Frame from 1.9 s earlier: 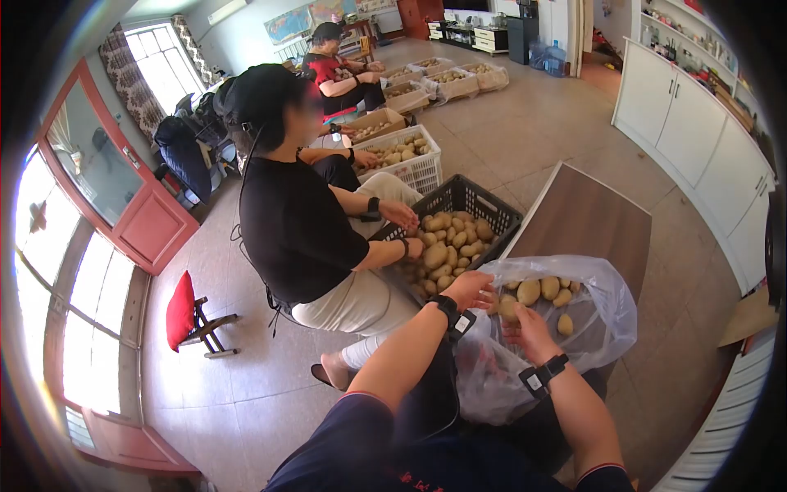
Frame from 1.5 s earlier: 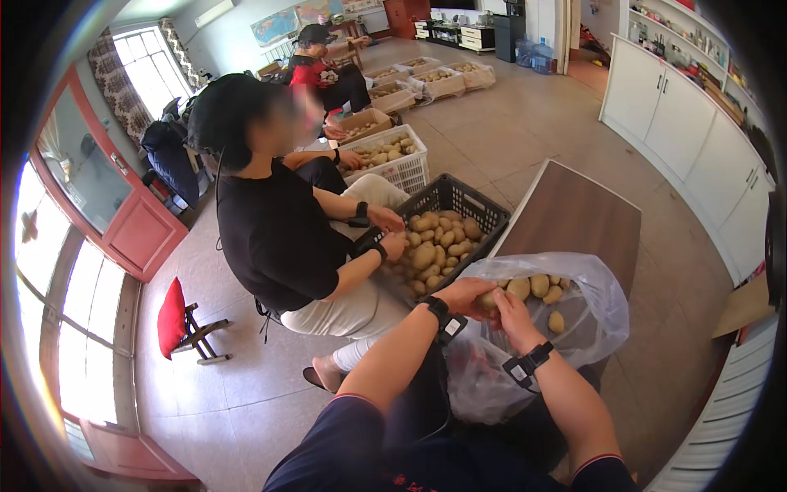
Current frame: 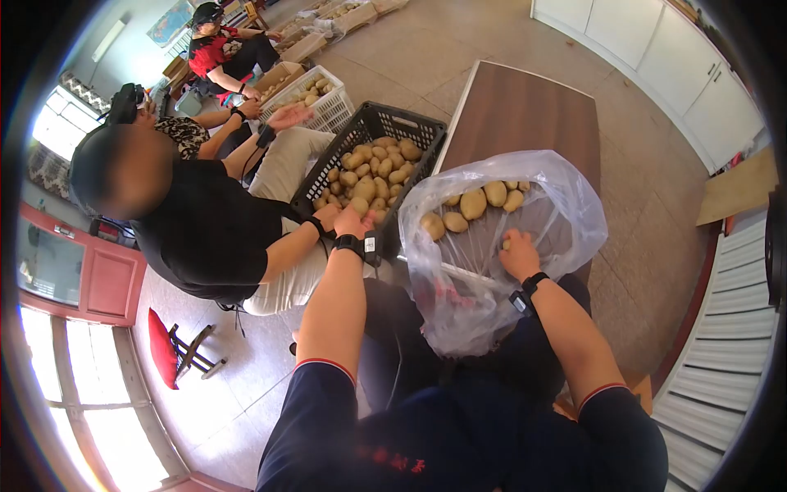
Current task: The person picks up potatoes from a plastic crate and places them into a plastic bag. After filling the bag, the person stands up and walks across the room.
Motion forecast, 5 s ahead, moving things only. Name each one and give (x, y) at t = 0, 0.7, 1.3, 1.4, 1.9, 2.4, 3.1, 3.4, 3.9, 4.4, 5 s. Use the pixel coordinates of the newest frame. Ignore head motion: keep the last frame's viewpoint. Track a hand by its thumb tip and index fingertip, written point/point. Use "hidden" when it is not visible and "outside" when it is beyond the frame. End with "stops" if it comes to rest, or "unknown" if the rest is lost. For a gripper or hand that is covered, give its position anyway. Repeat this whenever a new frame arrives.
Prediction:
small oval potato: (508, 245) (506, 244) (480, 236) (467, 231) (423, 212) (373, 198) (360, 200) hidden hidden hidden hidden
large oval potato: (472, 204) (472, 204) (472, 204) (472, 204) (472, 204) (472, 204) (473, 201) (482, 213) (490, 246) (493, 246) (451, 227)
left hand: (353, 199)/(355, 199) (367, 210)/(350, 218) (396, 193)/(400, 195) (411, 195)/(415, 199) (419, 196)/(425, 202) (363, 191)/(370, 191) (363, 201)/(359, 205) (363, 201)/(360, 202) (387, 196)/(388, 189) (411, 196)/(412, 197) (433, 203)/(433, 208)
right hand: (507, 249)/(508, 234) (502, 248)/(506, 232) (484, 229)/(480, 235) (474, 222)/(467, 231) (448, 217)/(444, 220) (481, 218)/(481, 198) (478, 212)/(474, 199) (485, 226)/(481, 210) (491, 260)/(490, 241) (491, 253)/(497, 234) (459, 225)/(450, 223)

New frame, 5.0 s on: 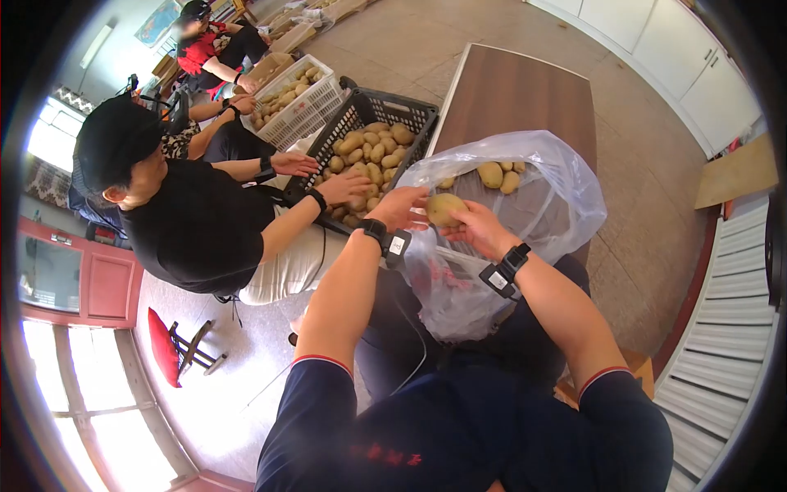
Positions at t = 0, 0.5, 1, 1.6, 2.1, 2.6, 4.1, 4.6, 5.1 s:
large oval potato: (445, 209) (421, 204) (373, 186) (356, 193) hidden hidden hidden hidden hidden
small yellow potato: (449, 204) (449, 204) (445, 204) (457, 216) (468, 242) (481, 241) (382, 192) (350, 195) (355, 182)
left hand: (425, 186)/(426, 191) (415, 180)/(419, 189) (361, 173)/(369, 177) (353, 195)/(352, 191) (359, 184)/(363, 181) (380, 181)/(383, 180) (386, 192)/(380, 185) (359, 190)/(353, 188) (365, 209)/(364, 206)
right hand: (452, 206)/(443, 205) (446, 197)/(444, 202) (456, 214)/(447, 198) (464, 221)/(454, 210) (473, 242)/(463, 231) (479, 230)/(477, 217) (474, 200)/(482, 187) (489, 159)/(492, 149) (478, 161)/(483, 147)

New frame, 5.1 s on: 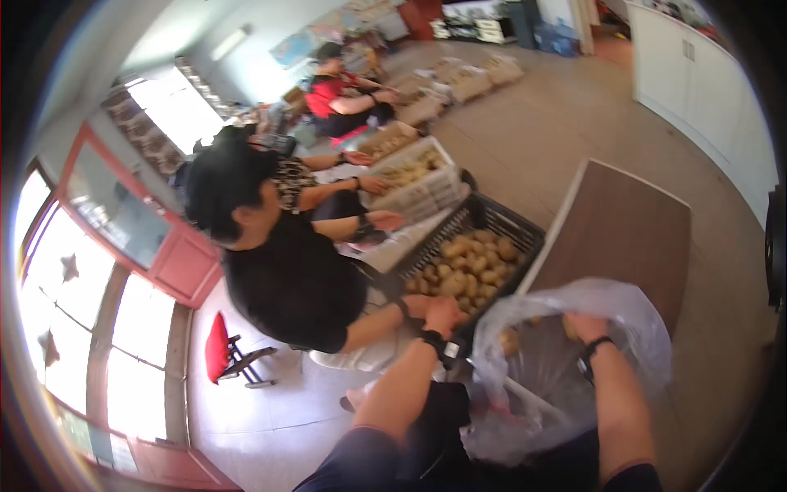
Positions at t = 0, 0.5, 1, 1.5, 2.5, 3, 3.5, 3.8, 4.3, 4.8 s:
large oblong potato: (572, 327) (594, 358) (559, 376) (559, 376) (559, 376) (559, 376) (559, 376) (559, 376) (559, 376) (547, 377)
long yellow potato: hidden (579, 324) (573, 345) stops
left hand: (453, 320)/(452, 317) (467, 293)/(465, 291) (503, 318)/(507, 322) (518, 313)/(522, 307) (513, 302)/(516, 292) (513, 302)/(518, 294) (515, 305)/(520, 296) (516, 308)/(520, 301) (515, 314)/(519, 309) (507, 315)/(512, 311)
right hand: (568, 304)/(576, 290) (557, 339)/(570, 320) (585, 322)/(594, 320) (620, 299)/(616, 297) (580, 299)/(588, 293) (578, 306)/(580, 297) (589, 332)/(586, 320) (590, 342)/(586, 334) (594, 369)/(597, 362) (549, 388)/(551, 372)

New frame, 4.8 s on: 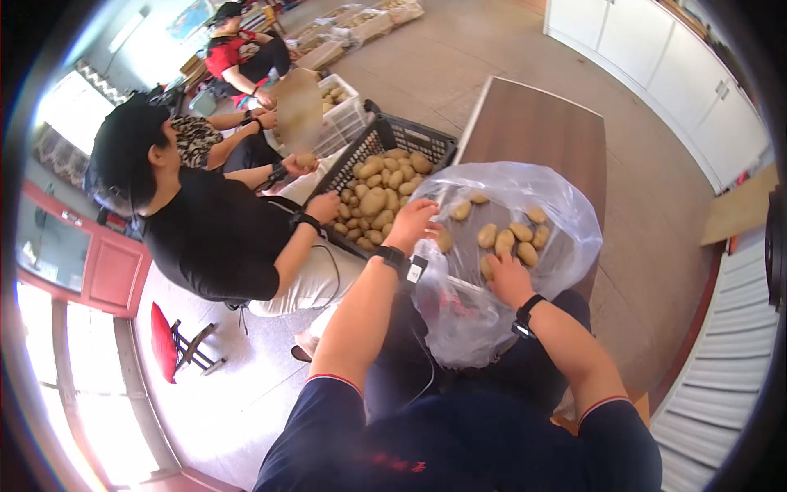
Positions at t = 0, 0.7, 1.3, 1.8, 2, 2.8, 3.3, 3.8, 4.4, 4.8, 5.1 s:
large oblong potato: (489, 266) (492, 256) (442, 233) (382, 214) (378, 217) hidden hidden hidden hidden hidden hidden
long yellow potato: (504, 242) (504, 242) (504, 242) (506, 243) (505, 242) (504, 242) (501, 244) (488, 260) (479, 252) (457, 249) (455, 233)
left hand: (434, 205)/(438, 202) (433, 214)/(434, 216) (443, 209)/(448, 215) (377, 195)/(381, 203) (370, 199)/(376, 207) (365, 205)/(369, 206) (401, 198)/(402, 195) (423, 200)/(426, 201) (458, 222)/(456, 227) (467, 231)/(461, 236) (456, 213)/(454, 223)
right hand: (494, 275)/(492, 259) (485, 259)/(492, 245) (454, 246)/(459, 223) (508, 250)/(518, 227) (507, 253)/(517, 228) (505, 262)/(512, 235) (503, 260)/(510, 234) (493, 268)/(488, 251) (475, 257)/(477, 245) (468, 243)/(464, 251) (487, 243)/(491, 243)

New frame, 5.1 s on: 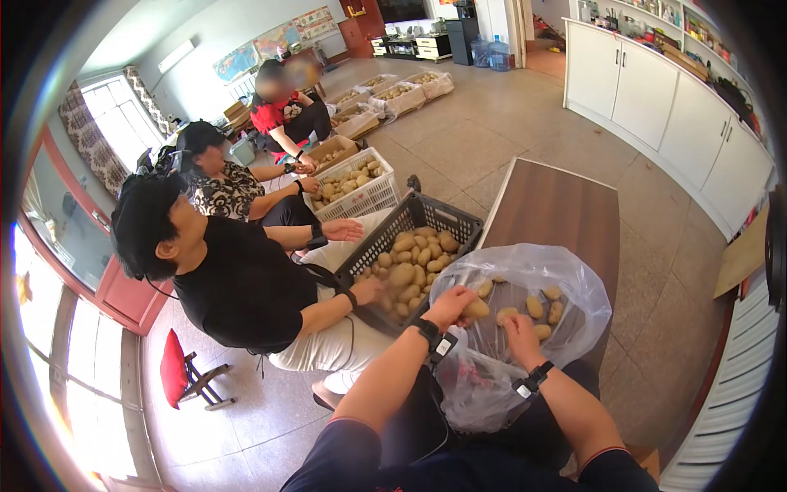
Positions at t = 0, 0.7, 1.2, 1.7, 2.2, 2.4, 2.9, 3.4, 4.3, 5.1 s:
long yellow potato: (476, 309) (410, 290) (402, 293) hidden hidden hidden hidden hidden hidden hidden
kidney-shaped potato: (505, 316) (505, 316) (505, 316) (505, 316) (505, 316) (505, 316) (505, 316) (506, 315) (514, 332) (469, 313)
small oval potato: (541, 332) (530, 329) (523, 330) (521, 330) (513, 338) (512, 332) (473, 315) (430, 283) (411, 286) hidden
left hand: (479, 292)/(476, 300) (400, 277)/(407, 274) (403, 289)/(404, 288) (411, 282)/(412, 280) (449, 285)/(448, 285) (459, 291)/(459, 292) (479, 302)/(480, 305) (425, 274)/(429, 275) (416, 283)/(410, 286) (476, 292)/(480, 302)
right hand: (505, 318)/(508, 318) (527, 339)/(528, 324) (523, 336)/(528, 320) (514, 335)/(520, 321) (511, 337)/(513, 330) (510, 335)/(510, 327) (480, 309)/(477, 318) (499, 327)/(496, 314) (512, 335)/(515, 322) (481, 305)/(483, 302)

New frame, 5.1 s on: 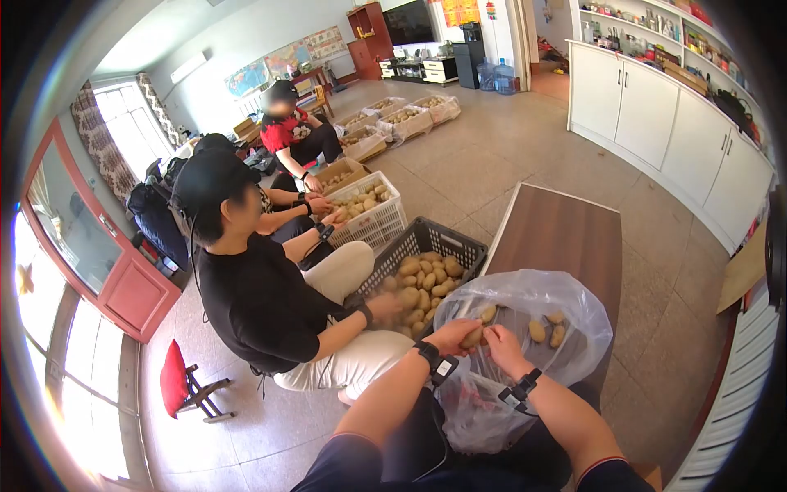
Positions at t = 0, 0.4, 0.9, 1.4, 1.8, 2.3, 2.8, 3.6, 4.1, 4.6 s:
kidney-shaped potato: (472, 337) (435, 315) (412, 315) (408, 315) (407, 316) hidden hidden hidden hidden hidden
slim yellow potato: (536, 331) (535, 328) (535, 330) (535, 328) (530, 331) (524, 336) (515, 354) (482, 342) (461, 319) (419, 309)
dark-spotted potato: (557, 336) (557, 336) (557, 336) (557, 336) (557, 336) (557, 336) (557, 336) (557, 336) (527, 353) (534, 355)
left hand: (479, 317)/(483, 326) (431, 295)/(438, 302) (408, 300)/(413, 303) (405, 300)/(408, 305) (405, 302)/(408, 305) (399, 303)/(402, 305) (410, 303)/(411, 303) (484, 323)/(485, 331) (455, 305)/(461, 307) (414, 303)/(418, 301)
right hand: (484, 329)/(486, 326) (533, 330)/(546, 316) (539, 326)/(555, 311) (534, 334)/(556, 309) (528, 342)/(545, 312) (525, 343)/(542, 318) (517, 361)/(522, 346) (488, 343)/(488, 341) (522, 353)/(528, 340) (533, 360)/(536, 347)

